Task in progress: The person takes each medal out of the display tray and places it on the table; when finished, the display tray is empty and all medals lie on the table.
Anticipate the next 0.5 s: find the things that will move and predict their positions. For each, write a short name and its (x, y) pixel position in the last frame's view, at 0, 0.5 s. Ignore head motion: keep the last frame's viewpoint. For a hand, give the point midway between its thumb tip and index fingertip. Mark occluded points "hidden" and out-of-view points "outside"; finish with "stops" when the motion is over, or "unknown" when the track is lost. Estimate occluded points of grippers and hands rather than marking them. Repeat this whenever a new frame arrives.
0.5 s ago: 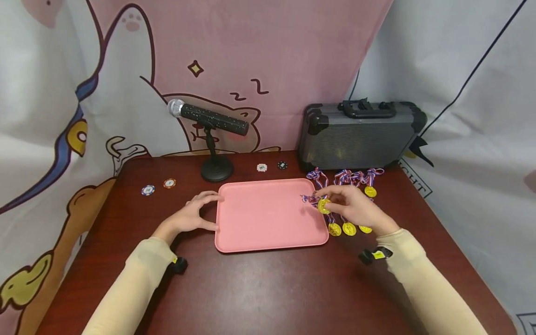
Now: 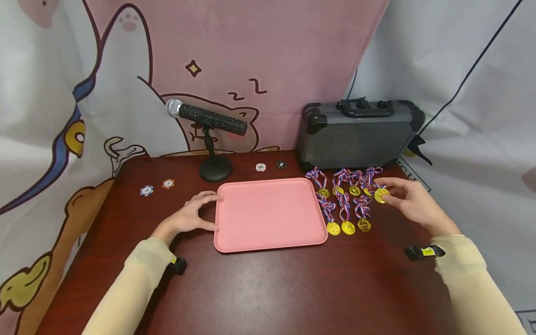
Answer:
gold medal with striped ribbon: (381, 195) (379, 220)
right hand: (384, 191) (384, 218)

